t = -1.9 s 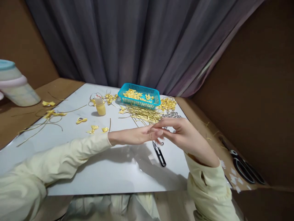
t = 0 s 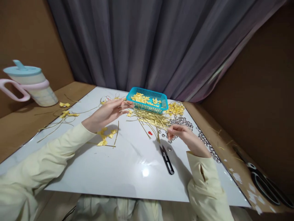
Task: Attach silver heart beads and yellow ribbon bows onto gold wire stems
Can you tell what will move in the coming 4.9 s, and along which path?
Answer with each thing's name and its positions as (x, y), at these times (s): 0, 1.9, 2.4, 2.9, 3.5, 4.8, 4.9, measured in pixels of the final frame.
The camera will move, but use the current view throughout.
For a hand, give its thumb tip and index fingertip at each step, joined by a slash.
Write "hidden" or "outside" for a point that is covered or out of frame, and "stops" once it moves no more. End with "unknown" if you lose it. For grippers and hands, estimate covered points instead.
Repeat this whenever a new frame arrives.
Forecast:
short gold wire piece: hidden hidden hidden (207, 123) (167, 127) (159, 126) (158, 126)
right hand: (166, 129)/(170, 137) (260, 148)/(255, 148) (217, 131)/(220, 135) (210, 120)/(209, 126) (170, 123)/(170, 129) (157, 128)/(155, 122) (155, 131)/(154, 126)

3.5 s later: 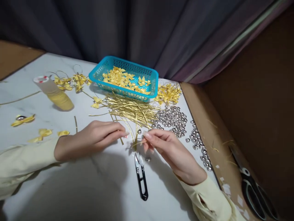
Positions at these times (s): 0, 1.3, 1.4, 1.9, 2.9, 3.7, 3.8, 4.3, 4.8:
short gold wire piece: (137, 142) (125, 136) (124, 136) (121, 138) (121, 141) stops
left hand: (125, 133)/(123, 139) (124, 132)/(113, 146) (124, 131)/(110, 144) (121, 126)/(103, 138) (119, 128)/(98, 138) (117, 128)/(97, 140) stops
right hand: (144, 133)/(143, 145) (119, 144)/(120, 127) (114, 149)/(116, 136) (119, 143)/(120, 147) (124, 141)/(121, 145) (125, 143)/(121, 145) stops

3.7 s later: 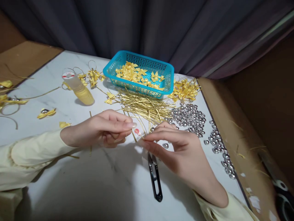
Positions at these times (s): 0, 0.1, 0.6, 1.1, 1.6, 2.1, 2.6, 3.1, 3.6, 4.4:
short gold wire piece: (139, 140) (139, 140) (139, 140) (139, 140) (139, 140) (139, 140) (139, 140) (155, 133) hidden hidden
left hand: (136, 125)/(115, 137) (135, 126)/(115, 138) (136, 126)/(115, 138) (136, 125)/(116, 138) (135, 126)/(114, 138) (133, 126)/(114, 137) (132, 126)/(110, 136) (138, 119)/(124, 137) (123, 109)/(115, 125) (67, 72)/(88, 103)
right hand: (143, 141)/(140, 144) (143, 142)/(140, 144) (142, 142)/(138, 145) (141, 142)/(139, 144) (142, 141)/(140, 145) (142, 141)/(140, 145) (143, 140)/(140, 145) (159, 136)/(156, 142) (252, 114)/(260, 128) (60, 111)/(85, 91)

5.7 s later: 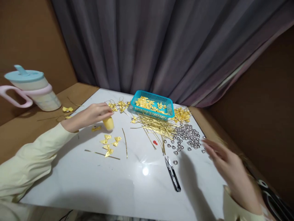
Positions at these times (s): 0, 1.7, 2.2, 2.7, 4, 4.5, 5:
small yellow bottle with clear cap: (107, 120) (102, 125) (99, 124) (102, 127) stops
left hand: (113, 113)/(111, 116) (111, 122)/(106, 124) (106, 122)/(109, 116) (106, 122)/(107, 120) (137, 185)/(138, 158) (125, 167)/(116, 174) unknown

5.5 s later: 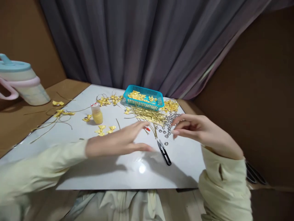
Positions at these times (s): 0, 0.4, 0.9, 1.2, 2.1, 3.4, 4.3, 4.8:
left hand: (151, 146)/(150, 127) (139, 135)/(134, 144) (114, 134)/(119, 123) (181, 150)/(184, 135) (160, 119)/(146, 127) (140, 81)/(135, 93) (152, 104)/(149, 116) (150, 114)/(151, 119)
right hand: (171, 131)/(174, 129) (182, 127)/(183, 124) (192, 127)/(192, 123) (168, 129)/(168, 127) (189, 123)/(188, 122) (139, 159)/(134, 160) (148, 116)/(153, 111) (153, 117)/(146, 114)

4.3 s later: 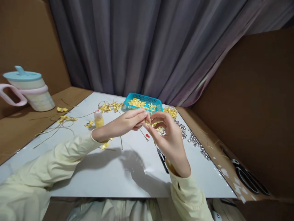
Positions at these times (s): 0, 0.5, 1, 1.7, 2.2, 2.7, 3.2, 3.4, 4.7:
thin gold wire stem: hidden (147, 121) (149, 123) (147, 124) (148, 121) (151, 116) (157, 99) (161, 101) (175, 108)
left hand: (150, 112)/(147, 123) (148, 121)/(149, 126) (149, 123)/(150, 126) (146, 124)/(147, 122) (145, 123)/(146, 122) (138, 122)/(138, 124) (121, 114)/(121, 119) (121, 113)/(121, 118) (103, 111)/(106, 110)
right hand: (146, 123)/(151, 119) (151, 124)/(145, 121) (151, 122)/(147, 124) (151, 124)/(147, 128) (155, 123)/(149, 125) (157, 116)/(153, 116) (164, 100)/(160, 98) (166, 103)/(163, 102) (182, 109)/(178, 109)

